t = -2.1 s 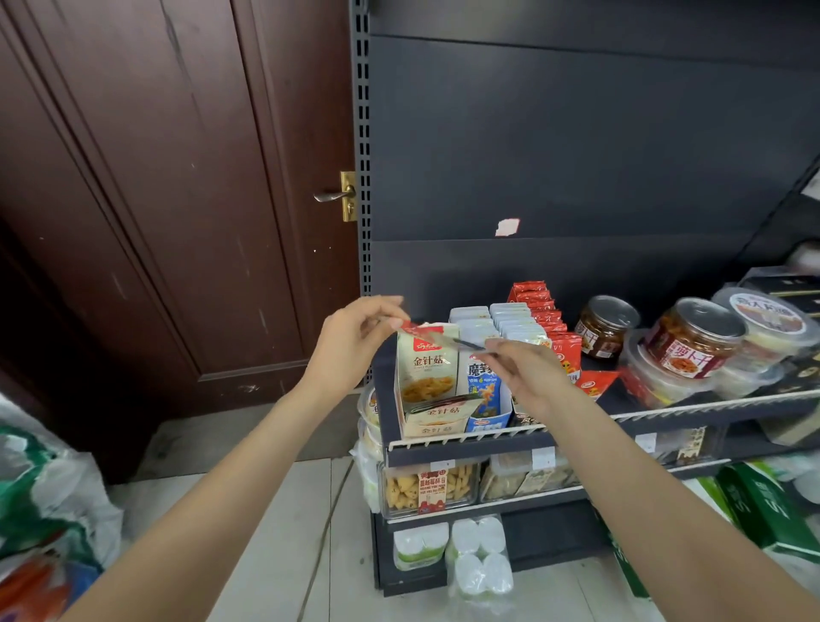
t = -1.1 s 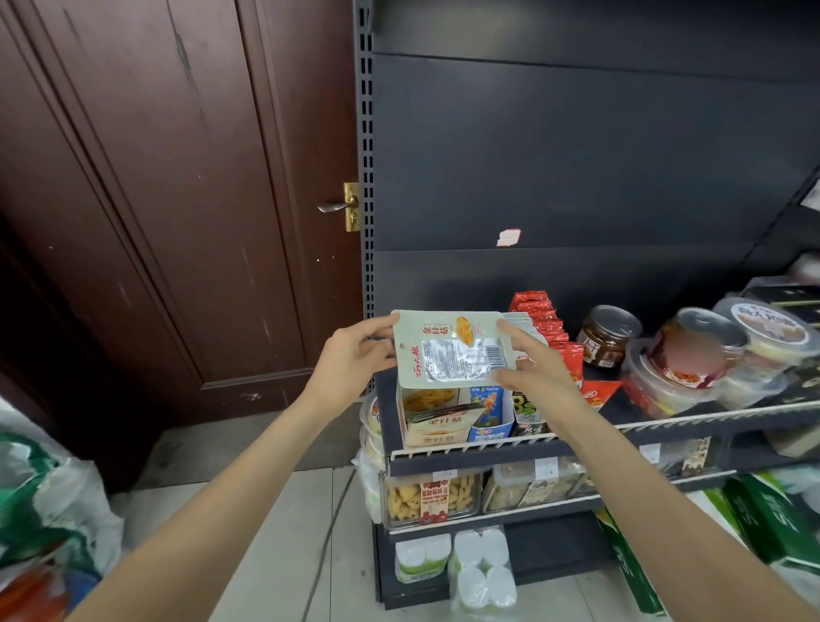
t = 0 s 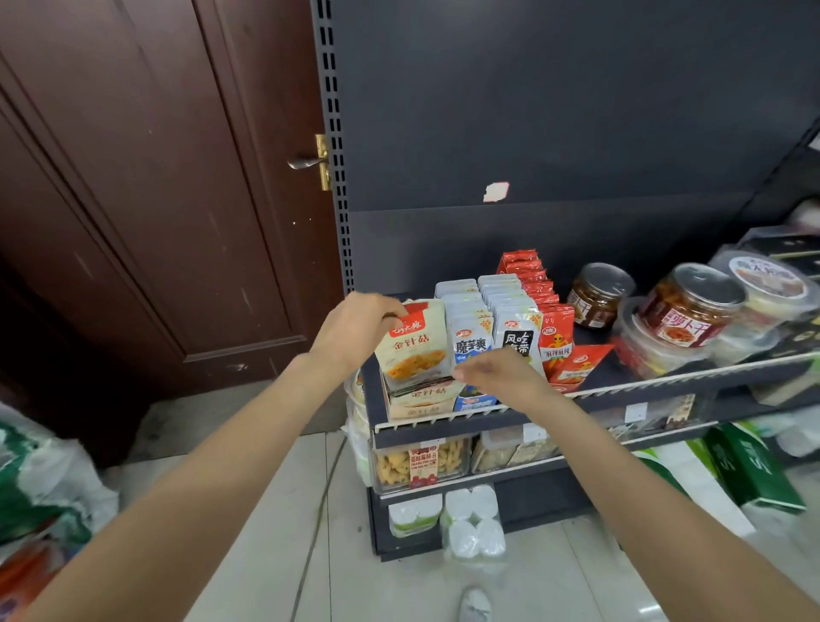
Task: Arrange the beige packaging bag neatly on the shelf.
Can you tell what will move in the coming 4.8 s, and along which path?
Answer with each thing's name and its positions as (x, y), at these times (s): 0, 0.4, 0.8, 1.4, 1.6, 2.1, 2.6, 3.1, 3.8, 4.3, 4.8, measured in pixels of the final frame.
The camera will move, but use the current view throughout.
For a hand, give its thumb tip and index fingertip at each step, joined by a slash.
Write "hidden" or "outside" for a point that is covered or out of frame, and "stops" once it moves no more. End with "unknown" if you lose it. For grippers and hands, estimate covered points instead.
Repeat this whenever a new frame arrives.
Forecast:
beige enoki snack bag: (413, 349) (420, 344) (416, 338) (397, 367) stops
beige enoki snack bag: hidden hidden hidden (431, 387) (423, 401) (403, 366) (411, 325) (406, 326) (394, 330) (400, 352) (407, 357)
left hand: (399, 314)/(405, 311) (399, 335)/(425, 299) (398, 343)/(414, 294) (439, 388)/(444, 373) (421, 391)/(438, 373) (385, 328)/(395, 322) (350, 312)/(365, 293) (368, 354)/(366, 273) (355, 316)/(366, 311) (380, 326)/(389, 313) (392, 338)/(415, 311)
right hand: (452, 371)/(450, 370) (455, 378)/(451, 363) (455, 378)/(451, 363) (458, 375)/(456, 364) (459, 381)/(461, 367) (470, 340)/(461, 341) (469, 336)/(468, 311) (459, 348)/(462, 277) (457, 336)/(448, 322) (451, 361)/(453, 366) (447, 372)/(446, 373)

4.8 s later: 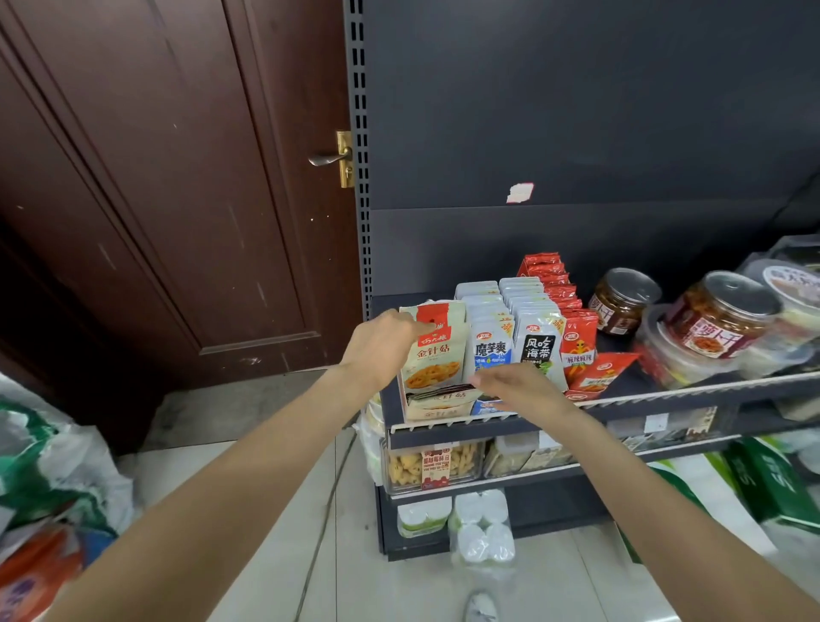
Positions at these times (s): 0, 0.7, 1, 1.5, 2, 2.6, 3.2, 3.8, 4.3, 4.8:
beige enoki snack bag: (433, 359) (440, 351) (435, 378) (435, 378) (435, 378) (435, 378) (435, 378) (435, 378) hidden hidden
beige enoki snack bag: hidden hidden (445, 394) (432, 372) (433, 326) (460, 317) (450, 325) (434, 351) stops
left hand: (413, 338)/(436, 312) (427, 350)/(437, 307) (444, 395)/(452, 376) (423, 347)/(427, 346) (397, 306)/(409, 308) (408, 344)/(395, 259) (384, 302)/(396, 289) (416, 327)/(424, 319) (408, 340)/(439, 307) (429, 346)/(438, 306)
right hand: (469, 375)/(467, 375) (470, 374)/(469, 373) (470, 375)/(469, 377) (491, 350)/(480, 367) (492, 331)/(483, 332) (494, 357)/(502, 276) (493, 344)/(491, 312) (477, 374)/(475, 379) (474, 367)/(470, 368) (469, 378)/(466, 375)

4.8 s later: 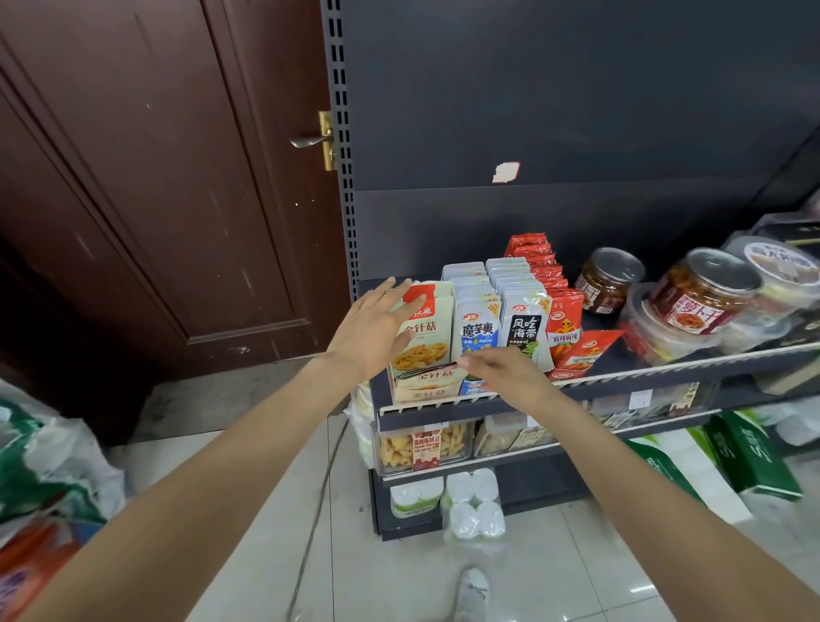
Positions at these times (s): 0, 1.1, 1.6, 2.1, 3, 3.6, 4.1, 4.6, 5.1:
beige enoki snack bag: (424, 331) (421, 363) (421, 363) (421, 363) (421, 363) (421, 363) hidden hidden hidden
beige enoki snack bag: hidden (424, 322) (450, 315) (478, 322) (417, 337) (420, 337) (421, 331) (410, 371) (410, 371)
beige enoki snack bag: hidden hidden hidden hidden hidden hidden hidden (437, 375) (428, 322)
left hand: (415, 328)/(424, 288) (397, 291)/(410, 288) (369, 285)/(385, 259) (396, 329)/(395, 246) (379, 295)/(383, 295) (400, 323)/(421, 304) (405, 333)/(414, 288) (427, 366)/(440, 360) (411, 310)/(417, 304)
right hand: (455, 358)/(452, 356) (489, 308)/(482, 325) (497, 318)/(500, 286) (509, 324)/(524, 246) (489, 338)/(475, 332) (461, 354)/(459, 355) (459, 352)/(458, 356) (460, 352)/(460, 362) (484, 313)/(478, 343)

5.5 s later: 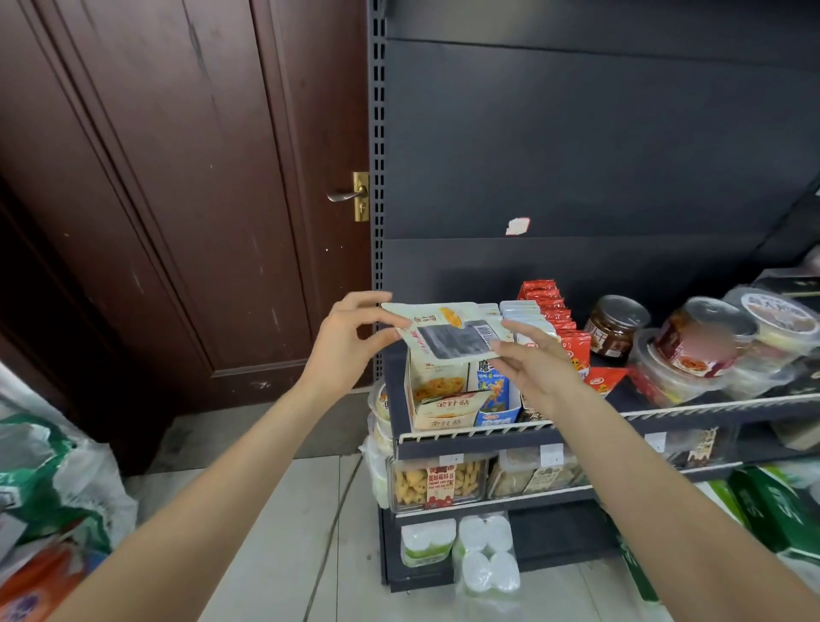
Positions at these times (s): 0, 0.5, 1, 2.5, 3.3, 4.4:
beige enoki snack bag: (448, 332) (454, 322) (449, 316) (453, 356) (441, 360) (441, 360)
left hand: (397, 332)/(410, 320) (403, 356)/(398, 283) (375, 335)/(398, 297) (437, 344)/(450, 334) (457, 369)/(461, 354) (409, 310)/(422, 301)
right hand: (490, 348)/(495, 325) (487, 346)/(504, 280) (496, 339)/(499, 298) (471, 382)/(478, 358) (473, 383)/(475, 369) (492, 341)/(485, 337)

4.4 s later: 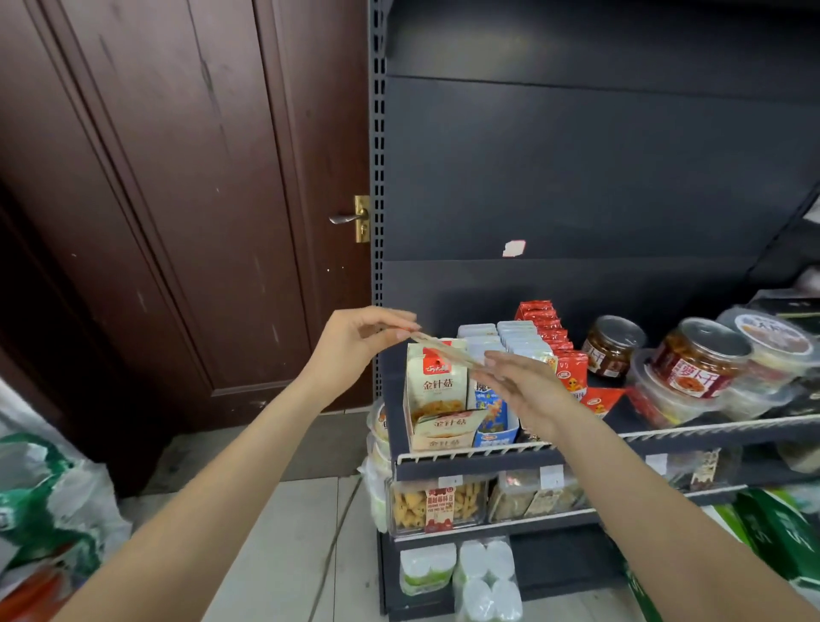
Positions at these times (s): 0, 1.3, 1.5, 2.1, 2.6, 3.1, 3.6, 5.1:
beige enoki snack bag: (459, 358) (436, 348) (434, 367) (437, 376) (441, 384) (439, 403) stops
beige enoki snack bag: hidden hidden hidden hidden hidden (453, 414) (443, 390) (454, 355)
left hand: (406, 332)/(419, 323) (380, 337)/(391, 327) (388, 340)/(395, 337) (423, 350)/(429, 342) (428, 377)/(443, 346) (447, 425)/(456, 416) (429, 378)/(431, 373) (397, 374)/(397, 308)
right hand: (488, 361)/(481, 357) (481, 359)/(478, 343) (478, 375)/(473, 373) (473, 405)/(474, 395) (473, 401)/(472, 379) (474, 408)/(471, 398) (477, 404)/(477, 409) (491, 371)/(497, 318)

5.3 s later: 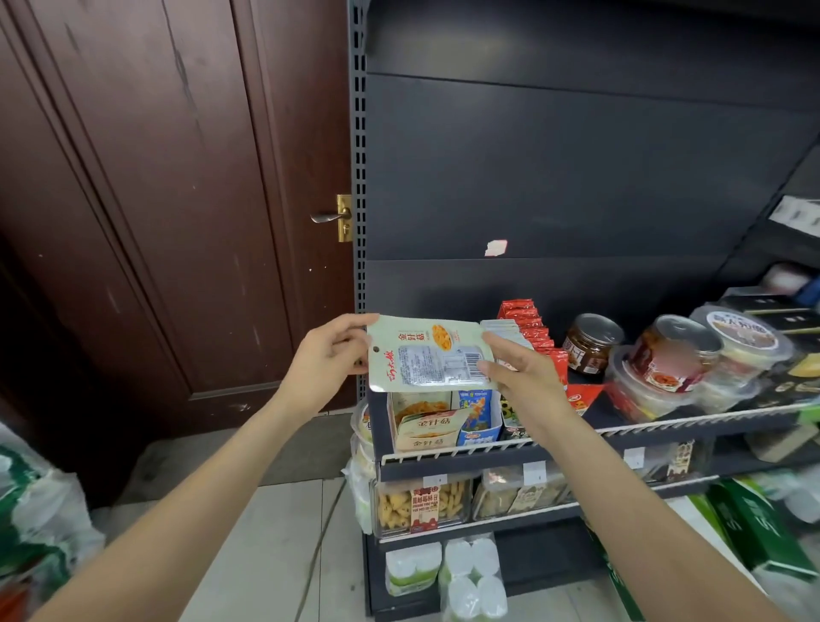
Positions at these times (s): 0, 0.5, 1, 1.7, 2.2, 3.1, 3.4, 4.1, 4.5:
beige enoki snack bag: (430, 354) (409, 361) (418, 369) (427, 371) (429, 387) stops
beige enoki snack bag: hidden hidden hidden hidden (433, 411) (442, 347) (443, 351) (437, 361) (413, 395)
left hand: (365, 342)/(379, 316) (371, 340)/(373, 340) (402, 356)/(408, 352) (423, 379)/(429, 358) (429, 405)/(428, 401) (400, 355)/(392, 311) (395, 376)/(391, 307) (378, 354)/(387, 348) (388, 368)/(393, 368)
right hand: (478, 365)/(482, 334) (472, 365)/(461, 370) (453, 400)/(456, 390) (453, 402)/(452, 403) (464, 389)/(460, 405) (478, 368)/(486, 321) (471, 376)/(476, 318) (472, 374)/(466, 349) (461, 399)/(458, 401)

